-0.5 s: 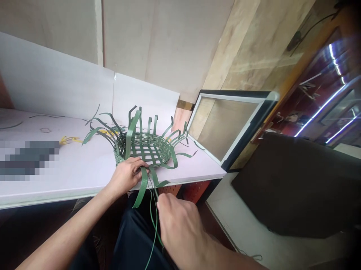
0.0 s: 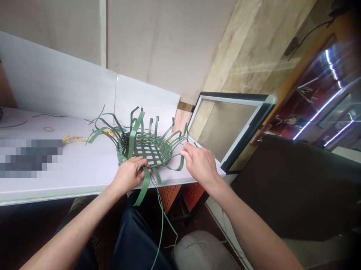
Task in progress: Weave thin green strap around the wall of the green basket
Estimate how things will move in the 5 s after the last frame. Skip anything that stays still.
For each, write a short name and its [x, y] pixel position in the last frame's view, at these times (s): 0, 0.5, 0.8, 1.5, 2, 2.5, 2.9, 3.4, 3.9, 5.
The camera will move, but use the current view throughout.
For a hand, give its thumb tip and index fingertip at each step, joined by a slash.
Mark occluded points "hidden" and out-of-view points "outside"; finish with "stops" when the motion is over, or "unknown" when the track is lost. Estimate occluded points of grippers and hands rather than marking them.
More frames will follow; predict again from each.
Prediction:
thin green strap: [175, 155] [176, 178] [173, 173] [164, 168] [165, 162] [177, 178] [181, 179] [188, 183] [189, 187] [186, 191]
left hand: [149, 169]/[147, 169] [148, 167]/[150, 167] [151, 167]/[150, 168] [149, 164]/[148, 166] [149, 165]/[147, 165] [123, 167]/[127, 163] [133, 170]/[136, 159] [143, 163]/[143, 165] [144, 163]/[146, 163] [144, 163]/[146, 164]
right hand: [183, 151]/[184, 154] [184, 186]/[182, 190] [175, 175]/[172, 171] [158, 169]/[156, 162] [163, 165]/[157, 163] [150, 165]/[143, 164] [149, 166]/[143, 166] [150, 168]/[144, 165] [157, 169]/[157, 173] [159, 170]/[155, 173]

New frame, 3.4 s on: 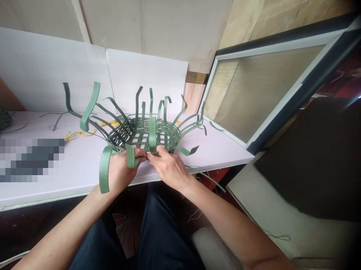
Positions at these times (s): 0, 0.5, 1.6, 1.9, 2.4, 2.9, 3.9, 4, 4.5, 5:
green woven basket: [144, 137] [144, 139] [144, 139] [144, 139] [141, 141] [137, 141] [140, 141] [140, 140] stops
thin green strap: [204, 176] [205, 182] [201, 189] [199, 191] [169, 177] [167, 169] [183, 168] [182, 165] [196, 176] [194, 170]
left hand: [144, 157]/[146, 158] [144, 157]/[149, 156] [145, 157]/[149, 157] [145, 158]/[147, 160] [143, 160]/[147, 165] [140, 162]/[143, 167] [141, 159]/[147, 163] [141, 161]/[151, 162] [145, 159]/[151, 160] [138, 175]/[142, 162]
right hand: [154, 161]/[148, 158] [163, 163]/[164, 167] [165, 164]/[161, 168] [164, 170]/[157, 174] [161, 165]/[159, 169] [191, 174]/[182, 180] [201, 180]/[192, 178] [198, 171]/[192, 170] [159, 161]/[157, 157] [161, 157]/[156, 157]

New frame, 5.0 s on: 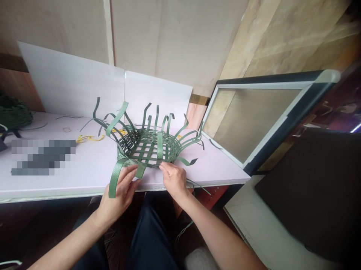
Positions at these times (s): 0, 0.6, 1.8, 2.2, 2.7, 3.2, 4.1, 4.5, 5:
thin green strap: [192, 183] [194, 182] [164, 178] [166, 182] [162, 177] [172, 180] [164, 177] [164, 168] [170, 171]
left hand: [140, 181]/[146, 169] [160, 165]/[163, 161] [152, 167]/[153, 167] [153, 168]/[153, 169] [154, 166]/[152, 168] [153, 166]/[153, 167] [153, 166]/[154, 167] [153, 166]/[153, 165] [149, 184]/[157, 171]
right hand: [162, 166]/[157, 166] [165, 167]/[159, 168] [171, 179]/[164, 180] [173, 169]/[168, 170] [160, 177]/[164, 176] [183, 179]/[178, 186] [166, 178]/[168, 168] [168, 168]/[163, 165] [167, 166]/[162, 171]

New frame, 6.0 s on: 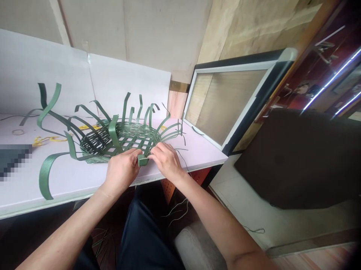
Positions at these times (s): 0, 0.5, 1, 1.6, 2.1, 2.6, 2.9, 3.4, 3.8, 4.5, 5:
green woven basket: [121, 142] [121, 142] [122, 140] [131, 140] [129, 142] [128, 142] [128, 142] [126, 143] [126, 142] [131, 142] [136, 142]
thin green strap: [151, 155] [156, 156] [155, 153] [165, 153] [176, 129] [189, 131] [180, 126] [178, 138] [174, 139] [186, 155] [189, 165]
left hand: [140, 157]/[141, 159] [143, 157]/[144, 158] [137, 158]/[135, 158] [135, 154]/[134, 157] [135, 156]/[136, 160] [133, 157]/[136, 160] [133, 157]/[135, 161] [134, 157]/[136, 160] [135, 157]/[136, 161] [134, 156]/[133, 158] [133, 157]/[130, 159]
right hand: [148, 153]/[152, 156] [158, 156]/[158, 161] [152, 154]/[150, 148] [153, 153]/[146, 148] [183, 129]/[174, 125] [164, 127]/[159, 118] [183, 120]/[186, 130] [155, 153]/[148, 141] [151, 149]/[143, 147] [148, 161]/[151, 162] [152, 162]/[149, 163]

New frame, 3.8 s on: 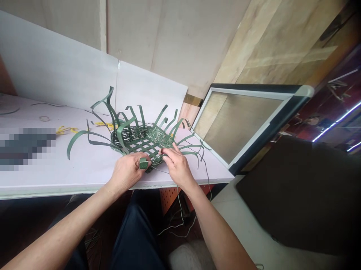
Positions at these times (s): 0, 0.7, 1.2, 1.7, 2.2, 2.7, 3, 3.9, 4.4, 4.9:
green woven basket: [143, 145] [147, 145] [151, 146] [154, 147] [152, 146] [154, 144] [153, 143] [153, 145] stops
thin green strap: [189, 150] [198, 167] [199, 178] [202, 174] [202, 173] [203, 177] [193, 206] [171, 163] [196, 191] [172, 199]
left hand: [148, 160]/[149, 164] [148, 159]/[145, 161] [146, 161]/[142, 162] [144, 167]/[153, 158] [160, 164]/[153, 166] [160, 162]/[156, 166] [157, 161]/[152, 166] [161, 161]/[154, 167] [160, 161]/[155, 166] [161, 160]/[157, 164]
right hand: [165, 155]/[158, 153] [160, 167]/[162, 168] [164, 168]/[160, 168] [163, 167]/[161, 162] [164, 165]/[161, 171] [168, 165]/[164, 168] [171, 165]/[167, 169] [173, 164]/[169, 167] [168, 176]/[166, 177] [189, 223]/[181, 219]

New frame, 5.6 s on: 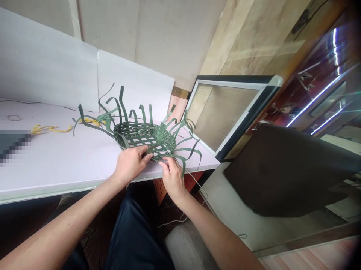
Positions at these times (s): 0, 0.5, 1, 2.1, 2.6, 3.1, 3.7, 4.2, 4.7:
thin green strap: [164, 161] [164, 158] [182, 169] [182, 171] [192, 171] [169, 164] [170, 165] [167, 188] [175, 192]
left hand: [151, 153]/[149, 155] [150, 153]/[148, 156] [145, 156]/[140, 161] [148, 162]/[149, 163] [151, 161]/[147, 164] [151, 158]/[146, 162] [152, 159]/[146, 164] [153, 156]/[146, 162] [155, 156]/[148, 162]
right hand: [162, 161]/[160, 160] [163, 160]/[161, 157] [162, 163]/[154, 156] [160, 168]/[152, 160] [164, 163]/[159, 166] [165, 162]/[162, 172] [167, 163]/[163, 159] [165, 169]/[161, 164] [173, 199]/[169, 182]

